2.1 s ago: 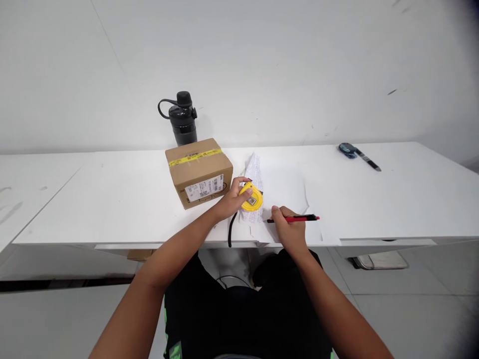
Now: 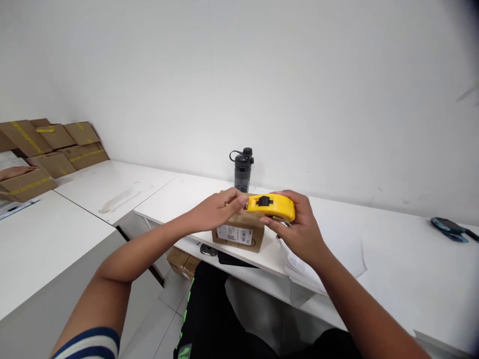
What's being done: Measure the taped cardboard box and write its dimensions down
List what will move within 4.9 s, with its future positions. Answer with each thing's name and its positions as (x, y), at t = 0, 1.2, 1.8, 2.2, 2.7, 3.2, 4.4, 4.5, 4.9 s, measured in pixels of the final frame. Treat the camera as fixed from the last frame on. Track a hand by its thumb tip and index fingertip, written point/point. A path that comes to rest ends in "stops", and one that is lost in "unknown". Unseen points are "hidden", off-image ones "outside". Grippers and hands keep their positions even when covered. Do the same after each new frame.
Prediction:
cardboard box with yellow tape: (239, 227) (239, 227) (239, 227) (239, 227) (228, 222) (233, 213) stops
yellow tape measure: (271, 206) (281, 241) (241, 228) (280, 225) (282, 220) (251, 238) (278, 299) (283, 289) (294, 263)
left hand: (245, 198)/(245, 206) (225, 172)/(220, 182) (248, 186)/(239, 193) (258, 214)/(259, 201) (213, 233)/(209, 215) (232, 226)/(229, 233) (253, 270)/(255, 287) (264, 272)/(279, 280) (299, 271)/(295, 250)
right hand: (264, 221)/(276, 196) (267, 239)/(277, 214) (233, 226)/(235, 213) (268, 233)/(295, 215) (272, 225)/(293, 210) (253, 244)/(253, 220) (276, 301)/(296, 293) (275, 297)/(301, 283) (315, 231)/(311, 221)

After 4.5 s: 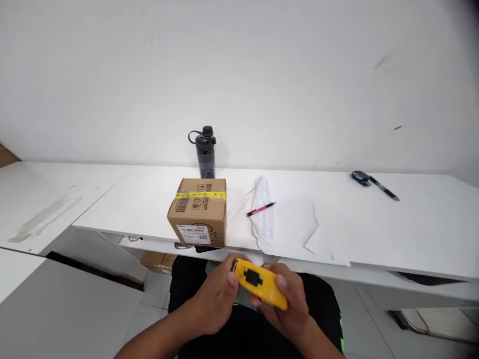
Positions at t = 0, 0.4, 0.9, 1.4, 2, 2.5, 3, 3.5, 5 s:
yellow tape measure: (260, 283) (265, 244) (266, 259) (265, 258) (265, 259) (266, 259) (266, 257) (265, 258) (259, 264)
red and black pen: (261, 208) (265, 206) (325, 235) (302, 235) (303, 237) (304, 235) (306, 235) (302, 232) (271, 233)
stack of white paper sheets: (285, 218) (285, 218) (285, 218) (285, 218) (285, 218) (285, 218) (285, 218) (285, 218) (276, 221)
left hand: (239, 274)/(254, 272) (271, 252)/(264, 231) (273, 273)/(265, 249) (274, 270)/(265, 250) (273, 270)/(265, 250) (273, 270)/(265, 250) (273, 268)/(265, 250) (271, 267)/(264, 250) (268, 264)/(260, 246)
right hand: (253, 290)/(276, 272) (278, 207)/(273, 198) (294, 210)/(283, 213) (273, 227)/(284, 243) (273, 228)/(287, 244) (276, 227)/(290, 242) (277, 226)/(291, 242) (277, 226)/(287, 243) (267, 224)/(272, 213)

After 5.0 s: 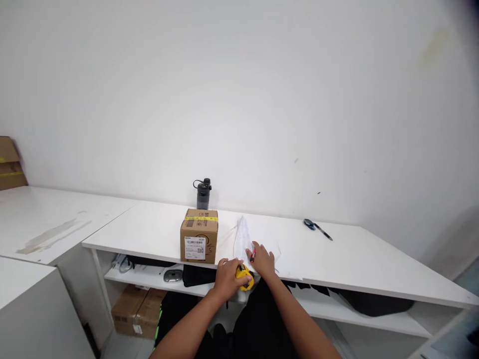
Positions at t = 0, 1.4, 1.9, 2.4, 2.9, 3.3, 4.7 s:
yellow tape measure: (244, 278) (201, 294) (224, 254) (241, 236) (236, 216) (233, 219) (235, 220)
red and black pen: (252, 255) (259, 235) stops
stack of white paper sheets: (256, 247) (270, 267) stops
left hand: (250, 277)/(245, 264) (195, 277)/(196, 286) (222, 257)/(212, 242) (194, 230)/(187, 235) (194, 216)/(185, 225) (187, 209)/(180, 219) (224, 215)/(227, 215)
right hand: (250, 250)/(254, 243) (265, 229)/(261, 221) (224, 270)/(216, 250) (248, 245)/(240, 231) (239, 218)/(235, 207) (236, 224)/(234, 211) (229, 228)/(246, 215)

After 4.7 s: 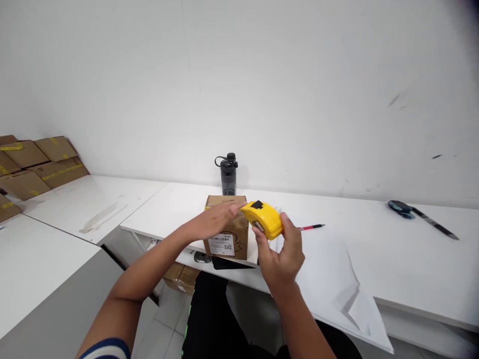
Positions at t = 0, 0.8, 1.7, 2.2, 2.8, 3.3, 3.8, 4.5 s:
yellow tape measure: (263, 218) (233, 226) (263, 219) (259, 220) (288, 316) (322, 231) (311, 236) (311, 232)
red and black pen: (311, 227) (311, 227) (311, 227) (311, 227) (311, 227) (317, 216) (322, 206) (312, 207)
left hand: (243, 211)/(251, 206) (188, 226)/(198, 223) (204, 207)/(202, 214) (203, 208)/(202, 217) (264, 284)/(274, 291) (330, 226)/(323, 233) (319, 229)/(315, 236) (322, 233)/(318, 231)
right hand: (253, 229)/(281, 214) (229, 238)/(242, 208) (262, 227)/(268, 204) (259, 228)/(263, 205) (283, 320)/(306, 305) (341, 239)/(331, 228) (306, 197)/(303, 205) (296, 202)/(298, 211)

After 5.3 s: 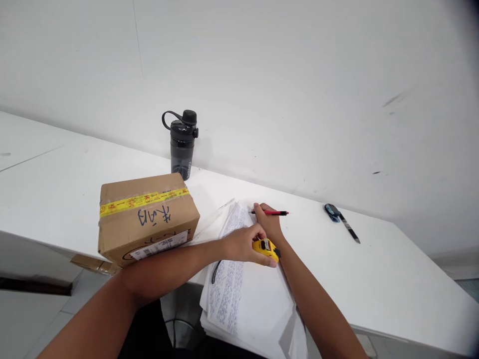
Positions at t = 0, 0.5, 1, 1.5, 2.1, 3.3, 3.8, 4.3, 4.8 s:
yellow tape measure: (266, 250) (266, 250) (266, 250) (265, 249) (319, 299) (190, 194) (197, 194) (156, 293) (164, 249)
red and black pen: (270, 212) (272, 212) (272, 212) (270, 215) hidden (237, 246) stops
left hand: (279, 269)/(265, 243) (279, 268)/(264, 244) (279, 268)/(265, 244) (279, 263)/(262, 242) outside/(329, 285) (102, 225)/(89, 218) (67, 218)/(62, 233) (143, 189)/(141, 194) (151, 188)/(148, 195)
right hand: (256, 203)/(256, 214) (257, 203)/(256, 213) (257, 204)/(256, 214) (265, 208)/(263, 201) (368, 334)/(279, 251) (189, 196)/(197, 180) (187, 201)/(206, 171) (101, 355)/(147, 292) (130, 273)/(159, 240)

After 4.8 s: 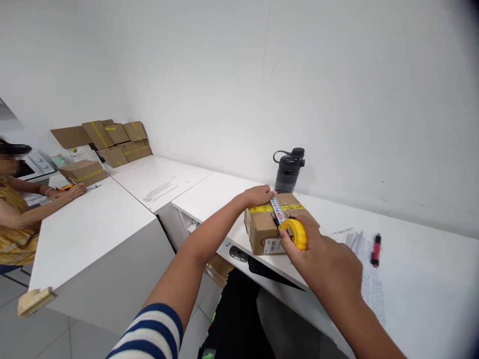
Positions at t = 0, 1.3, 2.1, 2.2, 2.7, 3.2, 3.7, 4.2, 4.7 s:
cardboard box with yellow tape: (277, 224) (277, 224) (255, 222) (253, 222) (270, 222) stops
yellow tape measure: (293, 233) (322, 229) outside outside (292, 192) (338, 209) (332, 209) outside (426, 270)
left hand: (277, 193)/(270, 199) (301, 187)/(286, 191) unknown
right hand: (286, 231)/(297, 221) (315, 237)/(335, 215) outside outside (288, 203)/(292, 179) (332, 217)/(329, 194) (330, 218)/(326, 193) outside (452, 251)/(416, 227)

